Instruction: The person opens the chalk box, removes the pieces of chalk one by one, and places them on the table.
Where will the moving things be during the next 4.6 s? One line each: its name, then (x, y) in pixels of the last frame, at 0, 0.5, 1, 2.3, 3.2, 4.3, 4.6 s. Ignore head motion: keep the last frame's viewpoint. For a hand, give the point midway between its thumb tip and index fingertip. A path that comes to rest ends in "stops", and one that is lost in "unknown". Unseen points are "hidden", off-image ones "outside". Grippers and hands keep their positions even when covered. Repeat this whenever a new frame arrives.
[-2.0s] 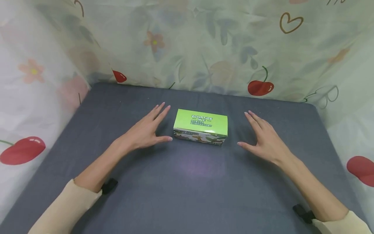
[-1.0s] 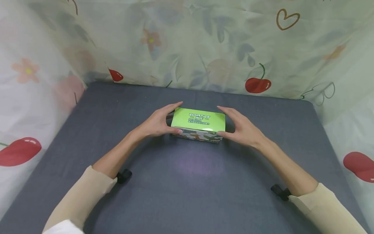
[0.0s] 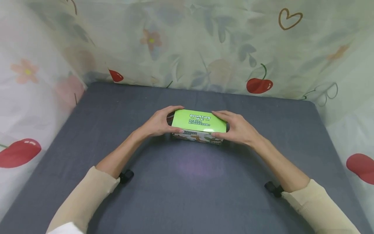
left hand: (184, 119) (184, 119) (183, 119) (176, 110) (178, 115) (183, 119) (183, 120)
right hand: (211, 123) (212, 122) (215, 120) (224, 117) (222, 121) (220, 122) (218, 123)

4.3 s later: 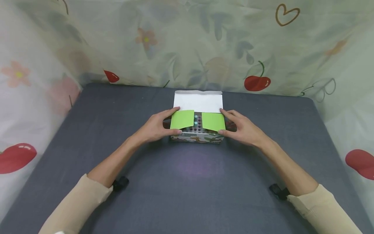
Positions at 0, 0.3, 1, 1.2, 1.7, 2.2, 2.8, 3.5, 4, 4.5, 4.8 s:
left hand: (181, 119) (181, 120) (176, 113) (175, 112) (175, 111) (172, 106) (165, 109) (163, 116) (168, 118) (173, 117) (177, 118)
right hand: (218, 121) (216, 123) (223, 116) (223, 115) (218, 116) (219, 115) (230, 109) (238, 115) (235, 123) (232, 126) (230, 123)

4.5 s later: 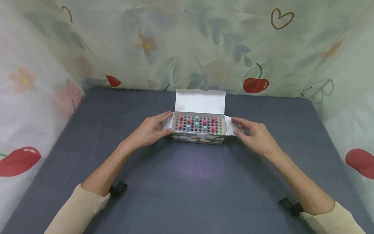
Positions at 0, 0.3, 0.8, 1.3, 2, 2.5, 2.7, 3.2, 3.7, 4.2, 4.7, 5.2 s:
red chalk stick: (213, 120) (213, 120) (213, 120) (213, 120) (213, 120) (215, 119) (214, 120) (214, 120) (214, 119) (216, 115) (217, 117) (209, 132)
left hand: (173, 121) (178, 121) (180, 122) (180, 119) stops
right hand: (231, 126) (230, 123) (228, 124) (227, 121) (217, 119) (213, 122) (212, 122) (212, 121) (213, 118) (215, 109) (218, 109) (210, 122)

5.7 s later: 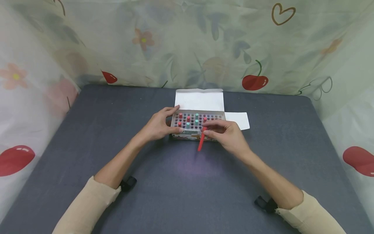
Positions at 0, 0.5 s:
red chalk stick: (202, 139) (196, 150)
right hand: (203, 130) (196, 140)

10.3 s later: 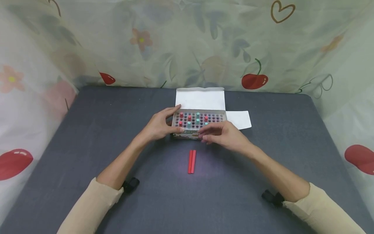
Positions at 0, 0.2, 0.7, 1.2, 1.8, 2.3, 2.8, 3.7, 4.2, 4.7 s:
red chalk stick: (206, 118) (206, 118) (206, 118) (206, 118) (206, 119) (207, 117) (207, 116) (211, 113) (210, 126) (206, 141)
right hand: (201, 136) (203, 131) (207, 118) (207, 118) (205, 120) (205, 119) (205, 115) (210, 108) (209, 118) (207, 131)

